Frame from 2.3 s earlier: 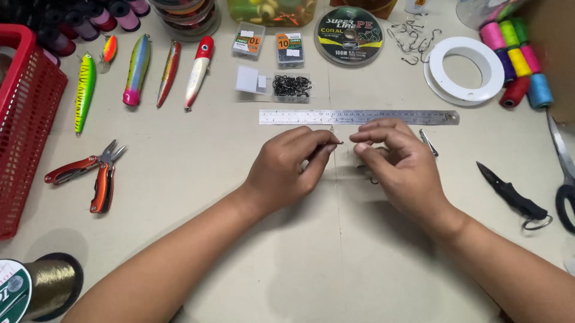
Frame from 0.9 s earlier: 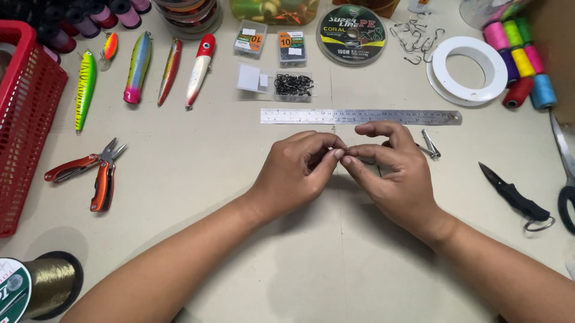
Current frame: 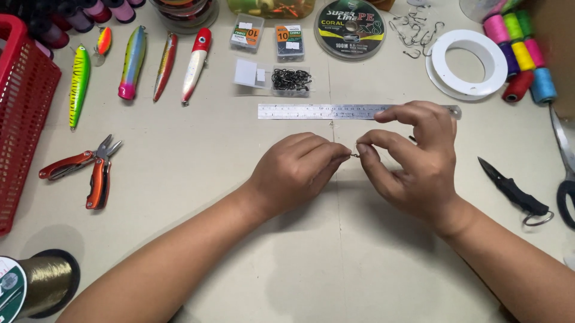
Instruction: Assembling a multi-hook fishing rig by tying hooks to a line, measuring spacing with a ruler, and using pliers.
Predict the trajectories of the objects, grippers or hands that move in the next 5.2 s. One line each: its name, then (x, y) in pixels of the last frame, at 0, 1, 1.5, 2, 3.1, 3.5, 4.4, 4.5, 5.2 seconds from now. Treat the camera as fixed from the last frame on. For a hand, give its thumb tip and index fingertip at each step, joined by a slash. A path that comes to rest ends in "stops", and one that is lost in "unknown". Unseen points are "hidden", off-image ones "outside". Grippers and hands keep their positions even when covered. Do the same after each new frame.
black fishing hook: (353, 155) (344, 140) (340, 142) (345, 147) (353, 155) (343, 139) (348, 148) stops
left hand: (345, 155)/(343, 153) (336, 143)/(342, 136) (332, 145)/(340, 139) (336, 148)/(341, 142) (343, 155)/(349, 150) (334, 142)/(340, 135) (337, 151)/(340, 148) stops
right hand: (365, 139)/(367, 141) (360, 146)/(355, 139) (344, 152)/(343, 139) (347, 157)/(348, 158) (353, 157)/(348, 158) (358, 150)/(353, 143) (347, 155)/(352, 157) (350, 152)/(356, 156) (357, 147)/(348, 144)

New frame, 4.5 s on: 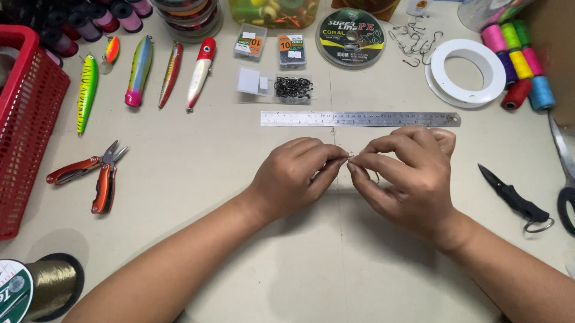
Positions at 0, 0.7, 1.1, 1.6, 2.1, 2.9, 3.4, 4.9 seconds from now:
thin clear fishing line: hidden (343, 182) (344, 186) (342, 183) hidden hidden (347, 182) (352, 175)
left hand: (340, 160)/(341, 157) (341, 159)/(345, 155) (340, 159)/(348, 153) (338, 164)/(342, 160) (338, 161)/(343, 160) (345, 161)/(353, 153) (344, 162)/(360, 130) (352, 167)/(362, 144)
right hand: (351, 158)/(356, 162) (358, 154)/(349, 150) (355, 159)/(350, 158) (349, 162)/(349, 160) (349, 160)/(347, 157) (357, 153)/(355, 151) (355, 160)/(351, 158) (356, 154)/(354, 153)

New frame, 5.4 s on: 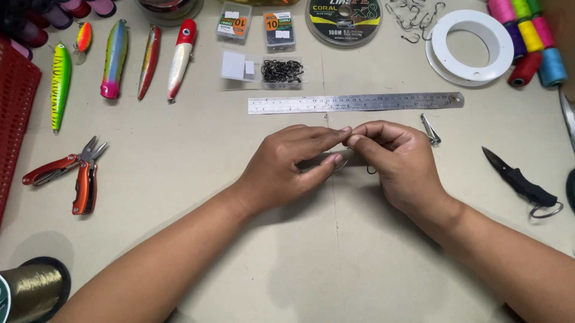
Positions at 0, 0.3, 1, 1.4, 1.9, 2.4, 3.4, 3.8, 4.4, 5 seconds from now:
black fishing hook: (345, 144) (344, 144) (344, 143) (338, 140) (346, 143) (348, 117) (311, 120) (312, 120) (320, 115) (316, 123)
black fishing hook: hidden hidden hidden hidden hidden hidden hidden hidden (319, 155) (322, 180)
black fishing hook: (370, 170) (370, 170) (370, 170) (370, 170) (370, 170) (370, 170) (370, 170) (370, 170) (370, 170) (335, 169)
thin clear fishing line: (343, 164) (344, 164) (343, 164) (344, 162) (348, 158) (344, 156) hidden hidden (317, 133) (323, 149)
left hand: (342, 156)/(353, 130) (342, 155)/(353, 130) (343, 155)/(351, 132) (341, 152)/(344, 128) (342, 157)/(346, 135) (325, 129)/(336, 104) (326, 142)/(321, 154) (326, 145)/(328, 155) (313, 115)/(313, 103) (308, 120)/(313, 123)
right hand: (347, 142)/(345, 140) (348, 139)/(345, 138) (346, 141)/(345, 139) (351, 141)/(349, 139) (346, 143)/(344, 141) (362, 120)/(360, 118) (327, 126)/(322, 121) (324, 126)/(320, 119) (329, 123)/(325, 121) (324, 131)/(320, 126)

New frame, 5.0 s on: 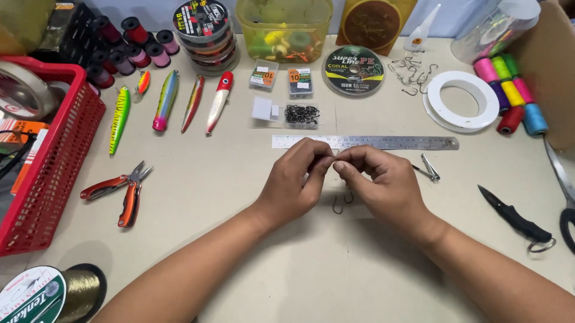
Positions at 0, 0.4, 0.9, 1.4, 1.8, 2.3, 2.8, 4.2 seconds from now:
black fishing hook: (333, 159) (333, 162) (334, 164) (333, 164) (333, 166) (334, 165) (338, 164) (321, 170)
black fishing hook: (337, 206) (348, 195) (349, 196) (348, 196) (348, 197) (344, 202) (337, 212) (337, 212)
thin clear fishing line: (339, 179) (342, 175) (340, 168) (339, 166) (339, 167) (339, 169) hidden hidden
left hand: (327, 156)/(331, 158) (325, 153)/(330, 156) (326, 157)/(331, 161) (324, 157)/(331, 160) (325, 158)/(331, 162) (325, 159)/(332, 160) (331, 160)/(336, 160) (143, 214)/(122, 171)
right hand: (339, 165)/(336, 161) (346, 163)/(341, 160) (352, 162)/(345, 163) (352, 162)/(345, 162) (353, 163)/(345, 162) (346, 166)/(342, 163) (349, 168)/(336, 160) (333, 177)/(327, 174)

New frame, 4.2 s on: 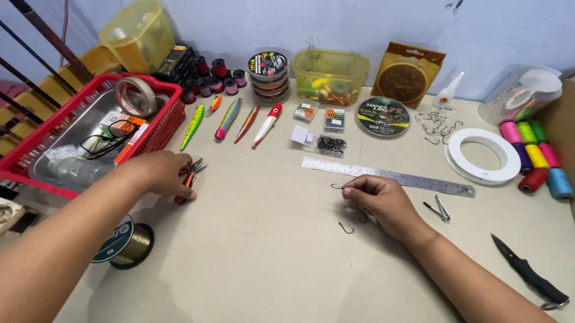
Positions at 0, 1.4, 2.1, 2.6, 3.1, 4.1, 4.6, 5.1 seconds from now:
orange-handled pliers: (189, 175) (313, 184) (312, 185) (312, 185) (312, 186) (310, 181) stops
black fishing hook: (337, 187) (345, 179) (341, 181) (338, 180) stops
left hand: (193, 196)/(187, 162) (306, 198)/(319, 174) (306, 200)/(317, 177) (307, 199)/(317, 178) (315, 196)/(319, 179) (319, 192)/(315, 179) (317, 191)/(313, 178) (314, 190)/(312, 175)
right hand: (346, 194)/(342, 192) (350, 188)/(351, 183) (348, 190)/(348, 186) (346, 190)/(347, 186) (345, 190)/(343, 187) (348, 181)/(343, 182) (350, 182)/(344, 182) (351, 187)/(346, 187)

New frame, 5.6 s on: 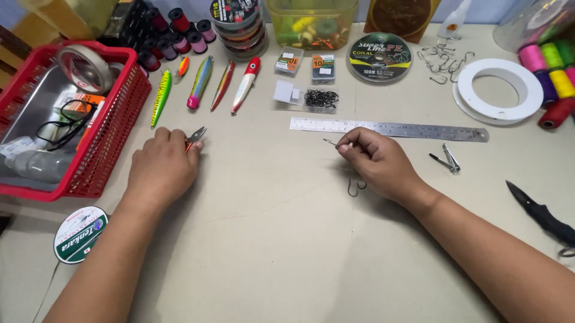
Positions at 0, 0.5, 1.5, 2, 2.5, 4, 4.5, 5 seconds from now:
orange-handled pliers: (190, 141) (175, 152) stops
metal nail clipper: (448, 160) (448, 160) (448, 160) (435, 144) (370, 133) (357, 147) stops
thin clear fishing line: (270, 199) hidden hidden (261, 215) (262, 217) (267, 212) (271, 209) (275, 207)
left hand: (196, 147)/(182, 145) (254, 154)/(250, 121) (320, 132)/(329, 128) (320, 133)/(327, 129) (320, 132)/(327, 129) (319, 135)/(326, 134) stops
right hand: (346, 148)/(339, 148) (346, 149)/(339, 150) (416, 121)/(420, 102) (422, 154)/(417, 130) (357, 138)/(361, 103) (342, 160)/(347, 133) (339, 157)/(343, 133) (342, 157)/(344, 140)

